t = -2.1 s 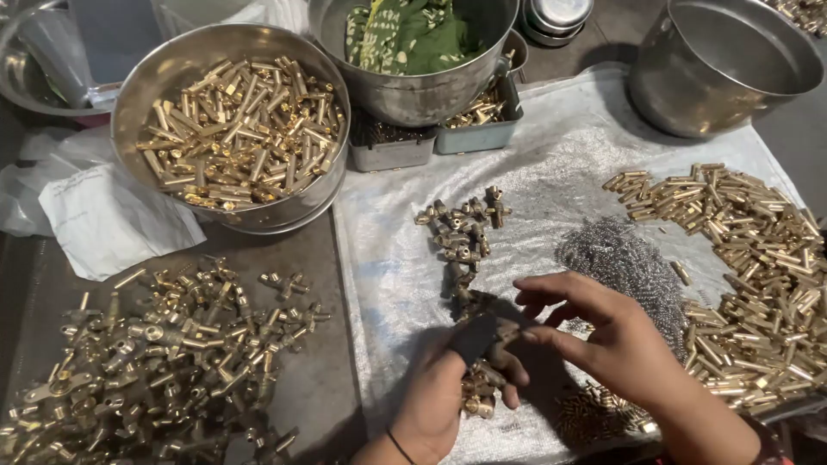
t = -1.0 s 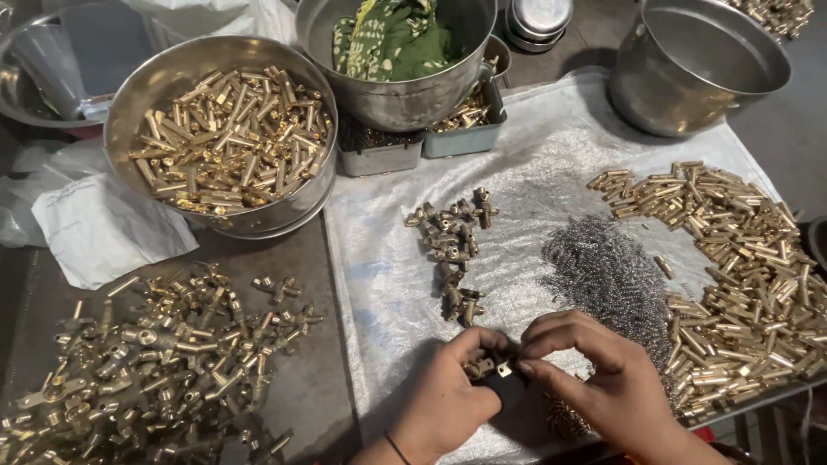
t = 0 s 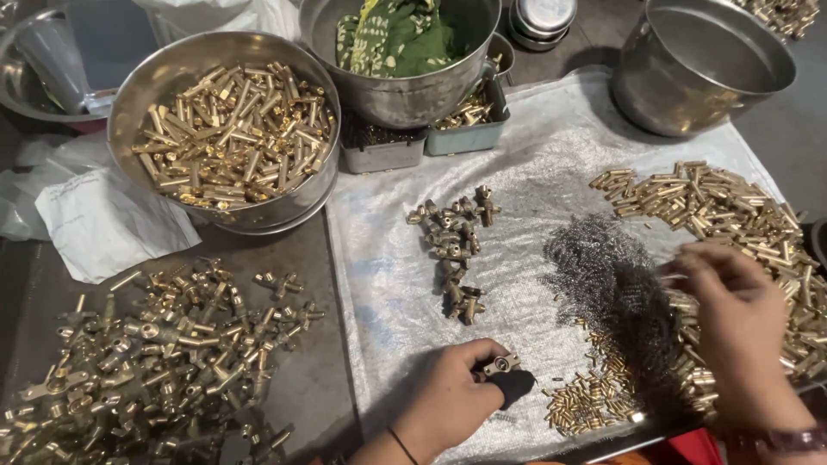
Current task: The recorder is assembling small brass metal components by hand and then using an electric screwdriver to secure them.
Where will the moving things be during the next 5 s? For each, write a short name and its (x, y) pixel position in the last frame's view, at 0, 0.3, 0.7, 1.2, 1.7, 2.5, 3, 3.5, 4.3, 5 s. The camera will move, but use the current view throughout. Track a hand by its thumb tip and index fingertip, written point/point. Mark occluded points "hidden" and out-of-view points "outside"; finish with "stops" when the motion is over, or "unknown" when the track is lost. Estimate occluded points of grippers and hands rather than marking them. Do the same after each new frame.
brass valve body: (501, 366) (499, 372) (487, 367) (472, 361) (475, 371) hidden hidden hidden hidden hidden
brass valve body: (482, 399) (482, 410) (484, 428) (462, 401) (464, 410) hidden hidden hidden hidden hidden
brass valve body: (468, 309) (468, 309) (468, 309) (468, 309) (468, 309) (468, 309) (491, 305) (418, 308) (475, 350) (500, 370)
brass spindle rod: (671, 275) (520, 355) hidden hidden hidden hidden hidden hidden hidden hidden
left hand: (511, 385)/(513, 369) (509, 393)/(515, 374) (520, 377)/(527, 386) (468, 320)/(491, 360) (466, 337)/(485, 350) (247, 375)/(248, 336) (359, 384)/(358, 323) (442, 323)/(451, 307) (479, 369)/(487, 348) (513, 391)/(522, 376)
right hand: (690, 261)/(682, 253) (541, 355)/(526, 342) (533, 383)/(524, 362) (565, 409)/(546, 377) (507, 369)/(502, 353) (507, 342)/(505, 316) (505, 303)/(500, 286) (490, 424)/(479, 401) (530, 415)/(515, 390) (529, 375)/(527, 360)

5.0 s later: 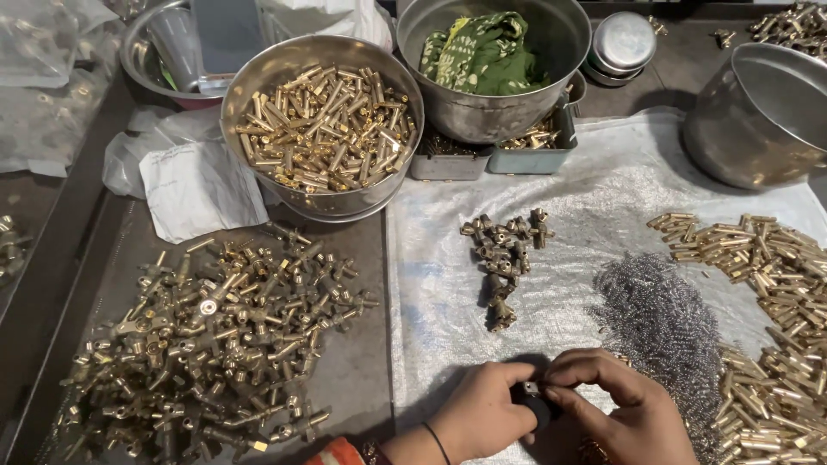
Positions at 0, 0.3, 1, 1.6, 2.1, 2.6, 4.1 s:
brass valve body: (531, 389) (538, 386) (540, 399) (538, 372) (538, 369) (546, 395) (504, 380)
brass spindle rod: hidden hidden hidden (564, 370) (573, 365) (556, 385) hidden
left hand: (538, 413)/(549, 401) (531, 414)/(550, 395) (559, 425)/(557, 401) (537, 403)/(557, 389) (533, 398)/(542, 377) (538, 420)/(551, 402) (495, 354)/(509, 373)
right hand: (558, 400)/(558, 385) (659, 333)/(664, 306) (771, 350)/(766, 342) (584, 393)/(570, 365) (582, 390)/(572, 350) (575, 383)/(566, 369) (536, 394)/(530, 371)

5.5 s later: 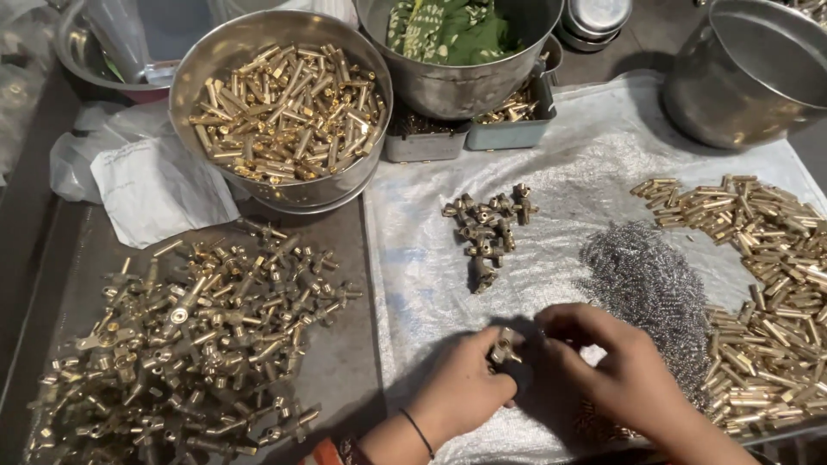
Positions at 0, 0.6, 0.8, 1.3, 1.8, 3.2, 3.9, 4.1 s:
brass valve body: (505, 346) (508, 370) (508, 365) (503, 349) (506, 354) hidden (496, 360) (498, 361)
left hand: (514, 375)/(520, 350) (518, 383)/(513, 365) (523, 381)/(515, 365) (511, 364)/(513, 348) (504, 374)/(520, 348) (515, 358)/(524, 370) (506, 316)/(520, 366) (501, 319)/(518, 363)
right hand: (546, 350)/(541, 327) (534, 368)/(535, 357) (541, 362)/(536, 345) (757, 291)/(772, 292) (565, 335)/(555, 324) (628, 366)/(620, 340) (641, 404)/(617, 372) (638, 406)/(613, 370)

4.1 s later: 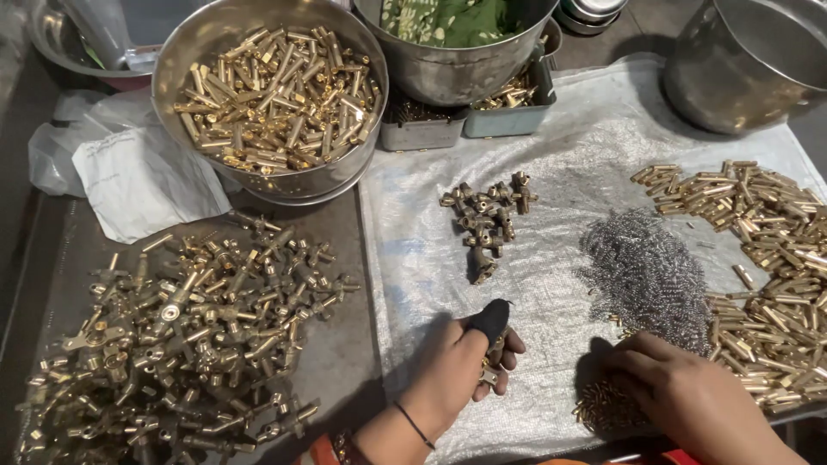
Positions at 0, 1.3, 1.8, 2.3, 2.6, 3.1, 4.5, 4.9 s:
brass valve body: (482, 265) (482, 265) (486, 264) (503, 330) (507, 346) (505, 340) (500, 343) (511, 342)
left hand: (497, 309)/(515, 354) (483, 329)/(492, 350) (497, 327)/(516, 346) (506, 354)/(522, 336) (513, 364)/(520, 345) (518, 360)/(525, 349) (514, 357)/(509, 350) (513, 364)/(513, 357)
right hand: (633, 394)/(608, 359) (519, 363)/(509, 334) (493, 280)/(497, 258) (544, 304)/(542, 274) (586, 314)/(579, 282) (604, 244)/(599, 225) (530, 348)/(521, 333) (565, 320)/(569, 306)

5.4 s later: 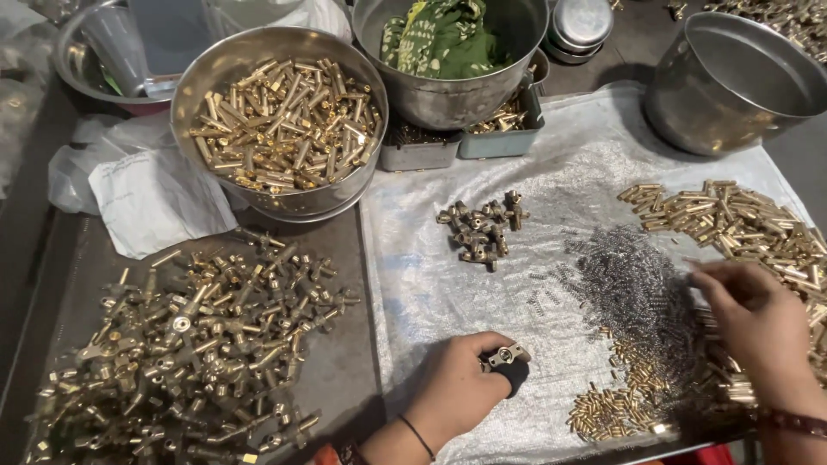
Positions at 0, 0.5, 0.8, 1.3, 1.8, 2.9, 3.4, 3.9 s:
brass valve body: (505, 355) (515, 374) (512, 373) (515, 404) (505, 375) (485, 359) (490, 369) (488, 388)
brass spindle rod: (694, 265) (525, 361) (528, 370) hidden hidden hidden hidden hidden
left hand: (515, 372)/(519, 356) (520, 393)/(520, 375) (520, 401)/(529, 389) (527, 360)/(546, 383) (514, 350)/(527, 375) (480, 317)/(496, 351) (483, 339)/(498, 357) (489, 357)/(501, 372)
right hand: (699, 285)/(702, 278) (540, 354)/(529, 350) (534, 372)/(528, 361) (533, 384)/(524, 385) (623, 387)/(614, 359) (511, 366)/(510, 347) (511, 372)/(515, 358) (520, 391)/(524, 379)

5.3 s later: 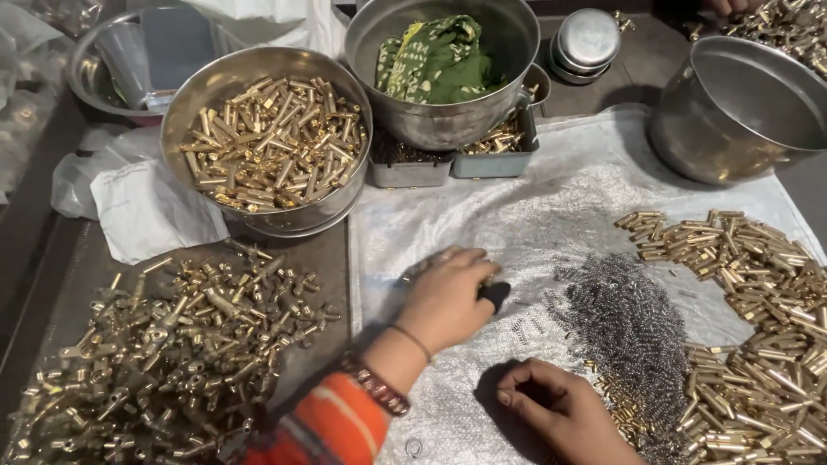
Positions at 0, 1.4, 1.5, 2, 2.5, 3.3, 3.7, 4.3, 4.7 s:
bunch of brass valve bodies: (452, 271) (475, 341) (462, 332) stops
brass valve body: hidden hidden (435, 334) (435, 334) (435, 334) (512, 391) (496, 393) (500, 403) (497, 396)
left hand: (491, 300)/(496, 270) (482, 285)/(509, 257) (437, 296)/(465, 262) (249, 354)/(271, 285) (303, 355)/(300, 292) (500, 428)/(511, 396) (496, 418)/(504, 390) (494, 432)/(508, 407) (493, 425)/(515, 407)
right hand: (505, 401)/(503, 391) (522, 375)/(518, 372) (522, 376)/(518, 373) (517, 373)/(517, 370) (515, 375)/(512, 373) (527, 341)/(523, 317) (510, 402)/(511, 389) (708, 281)/(710, 266) (665, 286)/(661, 264)

